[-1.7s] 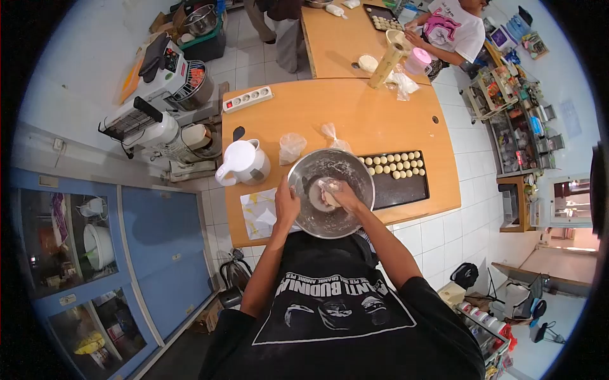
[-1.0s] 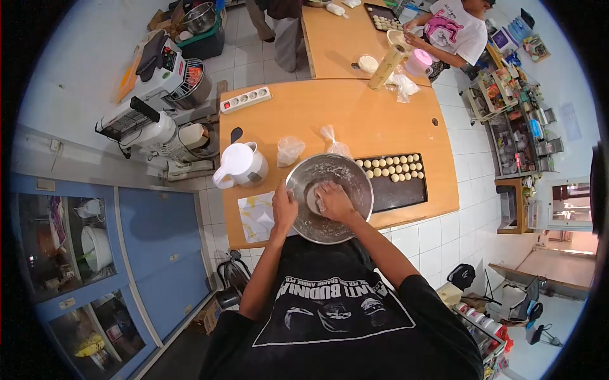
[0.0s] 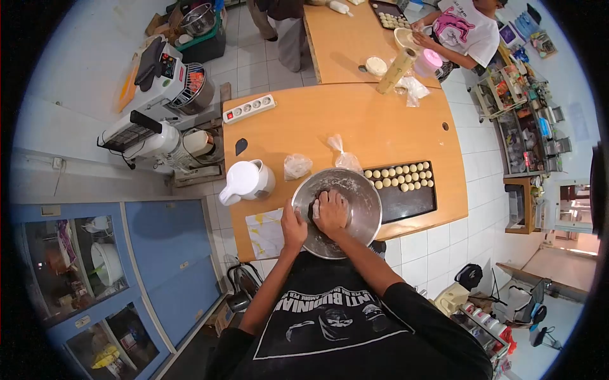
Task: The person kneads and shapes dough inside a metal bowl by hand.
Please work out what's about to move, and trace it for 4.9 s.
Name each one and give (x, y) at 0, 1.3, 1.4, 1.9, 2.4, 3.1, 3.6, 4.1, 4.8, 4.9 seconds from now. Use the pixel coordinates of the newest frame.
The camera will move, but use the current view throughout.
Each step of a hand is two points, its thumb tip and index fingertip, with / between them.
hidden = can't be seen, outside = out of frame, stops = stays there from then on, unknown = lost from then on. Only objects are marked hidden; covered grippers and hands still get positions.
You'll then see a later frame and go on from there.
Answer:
lump of pale dough: (319, 210) (337, 230) (336, 221) (330, 213) (324, 213) (338, 220) (332, 219) (323, 219) stops
right hand: (316, 202)/(324, 197) (337, 230)/(335, 219) (335, 225)/(333, 213) (326, 216)/(324, 204) (321, 212)/(322, 202) (339, 226)/(334, 209) (329, 220)/(330, 205) (319, 220)/(322, 218) (321, 229)/(330, 221) (321, 225)/(330, 221)

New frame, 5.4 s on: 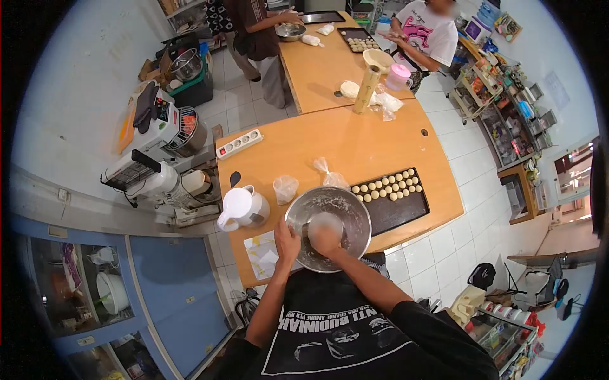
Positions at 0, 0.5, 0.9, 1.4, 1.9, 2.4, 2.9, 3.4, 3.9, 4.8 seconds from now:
lump of pale dough: (320, 236) (319, 236) (321, 236) (319, 228) (315, 224) (317, 227) (314, 227) (306, 230) (308, 231) (330, 237)
right hand: (311, 236)/(317, 234) (323, 249)/(315, 229) (324, 242)/(323, 220) (321, 236)/(317, 220) (313, 226)/(315, 222) (314, 225)/(322, 216) (311, 236)/(313, 225) (303, 224)/(310, 228) (304, 226)/(309, 227) (333, 243)/(325, 232)

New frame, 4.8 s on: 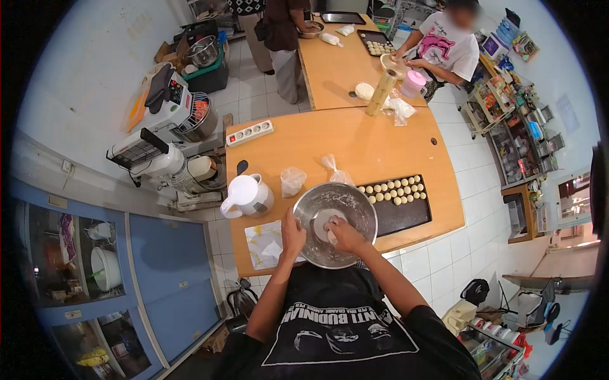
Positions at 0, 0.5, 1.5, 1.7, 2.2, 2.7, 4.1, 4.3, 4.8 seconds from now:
lump of pale dough: (332, 234) (334, 235) (323, 222) (316, 224) (320, 226) (331, 222) (325, 224) (324, 222) (322, 234)
left hand: (297, 221)/(291, 206) (297, 222)/(294, 208) (297, 221)/(291, 209) (296, 220)/(292, 210) (298, 222)/(293, 208) (298, 224)/(292, 211) (298, 231)/(294, 224) stops
right hand: (334, 240)/(327, 228) (336, 244)/(329, 228) (319, 224)/(324, 213) (323, 234)/(324, 213) (318, 232)/(314, 216) (326, 218)/(329, 217) (320, 216)/(315, 220) (315, 222)/(324, 229) (315, 234)/(317, 228)

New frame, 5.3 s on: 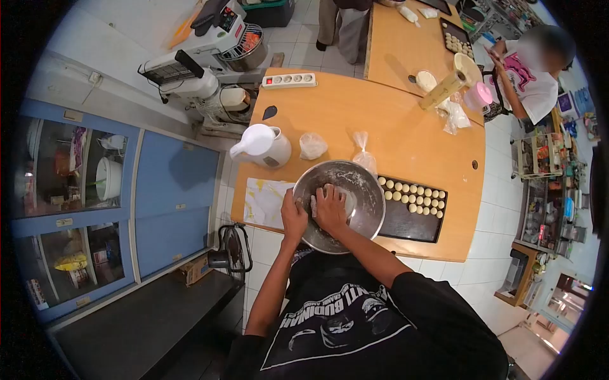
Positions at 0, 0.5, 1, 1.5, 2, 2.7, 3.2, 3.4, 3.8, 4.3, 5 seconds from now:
lump of pale dough: (317, 205) (323, 197) (329, 225) (328, 211) (322, 218) (317, 209) (317, 207) (318, 204) (338, 214) (337, 218) (332, 217)
right hand: (313, 199)/(320, 193) (323, 191)/(327, 187) (331, 232)/(328, 215) (334, 223)/(324, 198) (324, 221)/(319, 210) (313, 206)/(321, 205) (314, 205)/(321, 205) (317, 207)/(319, 204) (341, 228)/(334, 210) (339, 225)/(336, 210) (332, 219)/(334, 213)

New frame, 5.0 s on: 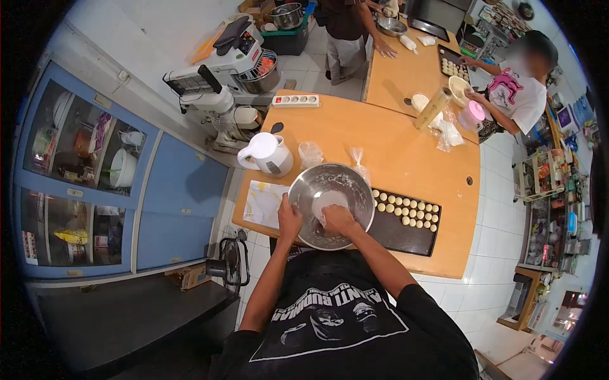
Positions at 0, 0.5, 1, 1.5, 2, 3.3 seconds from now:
right hand: (324, 221)/(327, 217) (322, 220)/(326, 214) (324, 220)/(326, 214) (323, 218)/(326, 216) (322, 218)/(317, 200) (317, 218)/(325, 217)

